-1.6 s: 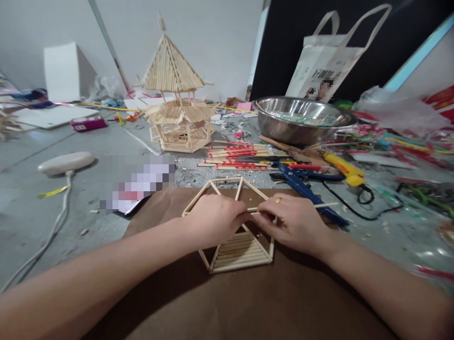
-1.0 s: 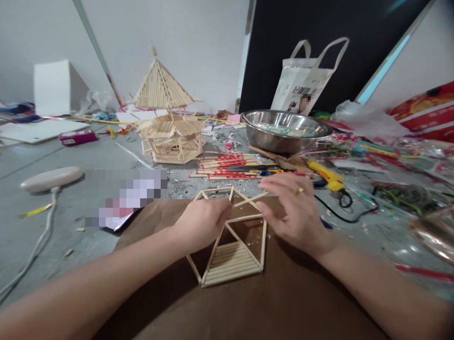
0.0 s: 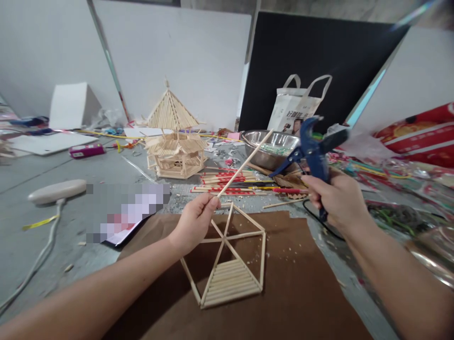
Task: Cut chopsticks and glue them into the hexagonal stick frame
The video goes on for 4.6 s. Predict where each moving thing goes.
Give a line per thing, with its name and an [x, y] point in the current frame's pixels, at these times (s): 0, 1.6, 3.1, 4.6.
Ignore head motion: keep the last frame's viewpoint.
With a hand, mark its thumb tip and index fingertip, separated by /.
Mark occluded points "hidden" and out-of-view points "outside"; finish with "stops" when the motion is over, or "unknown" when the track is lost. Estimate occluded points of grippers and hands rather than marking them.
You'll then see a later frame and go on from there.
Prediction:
blue pipe cutter: [314, 156] [255, 214] [246, 220] [248, 221]
long wooden chopstick: [244, 164] [257, 156] [273, 180] [279, 178]
left hand: [218, 199]/[218, 210] [222, 203]/[222, 216] [231, 217]/[232, 229] [234, 218]/[224, 236]
right hand: [303, 177]/[305, 177] [263, 228]/[251, 197] [260, 237]/[248, 210] [261, 236]/[249, 213]

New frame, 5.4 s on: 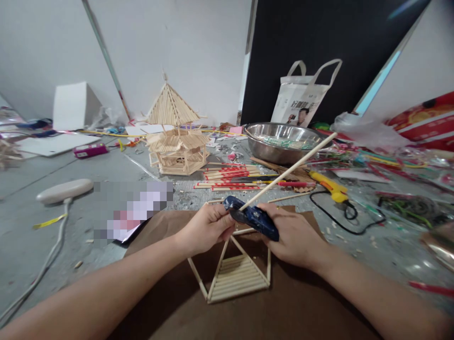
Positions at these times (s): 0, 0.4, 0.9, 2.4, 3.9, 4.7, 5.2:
blue pipe cutter: [253, 217] [252, 215] [251, 213] [272, 195] [272, 197] [272, 197] [312, 173]
long wooden chopstick: [287, 172] [287, 171] [276, 170] [286, 194] [285, 195] [285, 195] [280, 183]
short cut chopstick piece: hidden hidden [233, 212] [238, 245] [238, 249] [238, 249] [237, 221]
left hand: [240, 215]/[227, 236] [236, 212]/[232, 224] [233, 210]/[232, 220] [239, 246]/[235, 250] [242, 251]/[238, 256] [243, 253]/[236, 258] [240, 220]/[237, 232]
right hand: [268, 233]/[253, 209] [264, 232]/[255, 212] [266, 230]/[257, 215] [271, 205]/[281, 188] [271, 205]/[281, 186] [271, 205]/[281, 187] [300, 179]/[289, 177]

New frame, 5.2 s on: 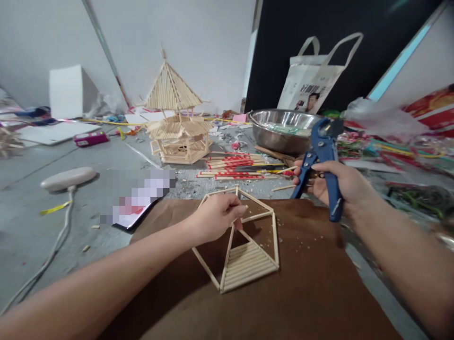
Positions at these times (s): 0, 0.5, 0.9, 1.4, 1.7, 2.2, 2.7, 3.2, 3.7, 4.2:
blue pipe cutter: [323, 161] [269, 192] [263, 199] [262, 201] [262, 202] [261, 203] [261, 203] [265, 196] [261, 201] [260, 202]
short cut chopstick piece: [242, 209] [243, 191] [240, 196] [240, 197] [240, 198] [238, 197] [238, 198] [241, 194] [241, 197] [240, 197]
left hand: [245, 208]/[241, 220] [243, 195]/[238, 198] [242, 199]/[239, 203] [243, 199]/[240, 205] [244, 200]/[240, 205] [242, 201]/[239, 208] [244, 200]/[239, 208] [246, 199]/[245, 199] [243, 203]/[241, 206] [242, 203]/[241, 207]
right hand: [310, 167]/[298, 164] [278, 206]/[268, 181] [273, 213]/[263, 190] [270, 215]/[263, 193] [270, 215]/[264, 195] [269, 218]/[265, 201] [271, 218]/[267, 206] [274, 210]/[267, 189] [268, 217]/[264, 194] [266, 218]/[263, 196]

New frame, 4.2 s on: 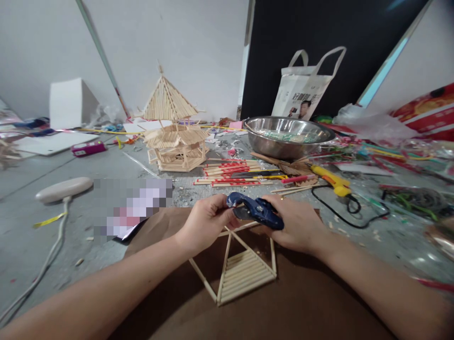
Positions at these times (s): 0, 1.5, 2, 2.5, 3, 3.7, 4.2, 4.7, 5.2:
blue pipe cutter: [256, 209] [257, 210] [265, 198] [255, 208] [255, 209] [254, 209] [254, 210] [257, 203] [255, 207]
right hand: [262, 225]/[259, 202] [265, 225]/[263, 213] [269, 213]/[266, 197] [265, 223]/[260, 203] [262, 224]/[261, 205] [266, 224]/[261, 204] [265, 223]/[262, 209] [268, 219]/[264, 200] [266, 222]/[260, 198]

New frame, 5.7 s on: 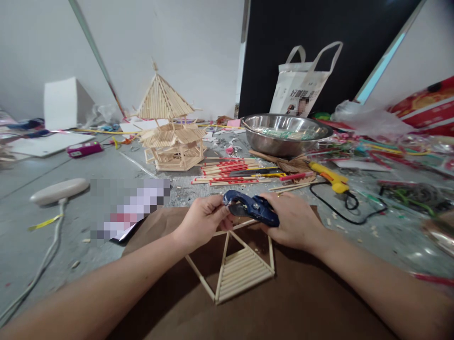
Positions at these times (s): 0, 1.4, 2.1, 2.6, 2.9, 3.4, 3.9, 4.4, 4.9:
blue pipe cutter: [253, 207] [254, 204] [262, 191] [261, 194] [260, 194] [261, 194] [282, 207] [263, 199] [263, 199]
yellow hot glue gun: [330, 177] [330, 177] [330, 177] [330, 177] [330, 177] [330, 177] [330, 177] [329, 171] [337, 149]
short cut chopstick piece: [230, 204] [229, 202] [240, 234] [238, 244] [238, 245] [239, 243] [240, 242] [236, 230] [239, 232]
left hand: [234, 205]/[232, 219] [236, 204]/[231, 220] [241, 237]/[239, 241] [239, 246]/[233, 251] [238, 244]/[232, 252] [240, 243]/[232, 251] [241, 239]/[232, 248] [240, 233]/[231, 243] [243, 230]/[235, 238]
right hand: [264, 221]/[257, 199] [265, 218]/[266, 208] [268, 202]/[271, 184] [267, 204]/[269, 185] [267, 205]/[270, 187] [265, 205]/[271, 185] [274, 190]/[276, 178] [336, 173]/[339, 184] [331, 164]/[332, 165]

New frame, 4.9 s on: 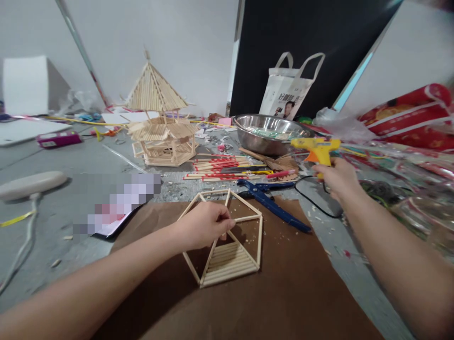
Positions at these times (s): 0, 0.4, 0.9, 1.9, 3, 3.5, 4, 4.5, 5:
yellow hot glue gun: [318, 149] [298, 171] [265, 215] [257, 220] [256, 221] [263, 214] [278, 212] [278, 219] [279, 219]
short cut chopstick piece: [231, 224] [221, 221] [224, 220] [225, 222] [226, 222] [225, 222] [221, 197] stops
left hand: [236, 221]/[228, 230] [222, 222]/[218, 228] [225, 220]/[219, 229] [222, 228]/[220, 238] [223, 228]/[221, 237] [223, 227]/[221, 236] [223, 192]/[213, 201] stops
right hand: [313, 163]/[313, 163] [297, 186]/[296, 189] [271, 235]/[268, 235] [260, 235]/[265, 240] [258, 235]/[266, 240] [266, 230]/[271, 236] [274, 229]/[265, 218] [271, 229]/[266, 216] [273, 228]/[268, 215]

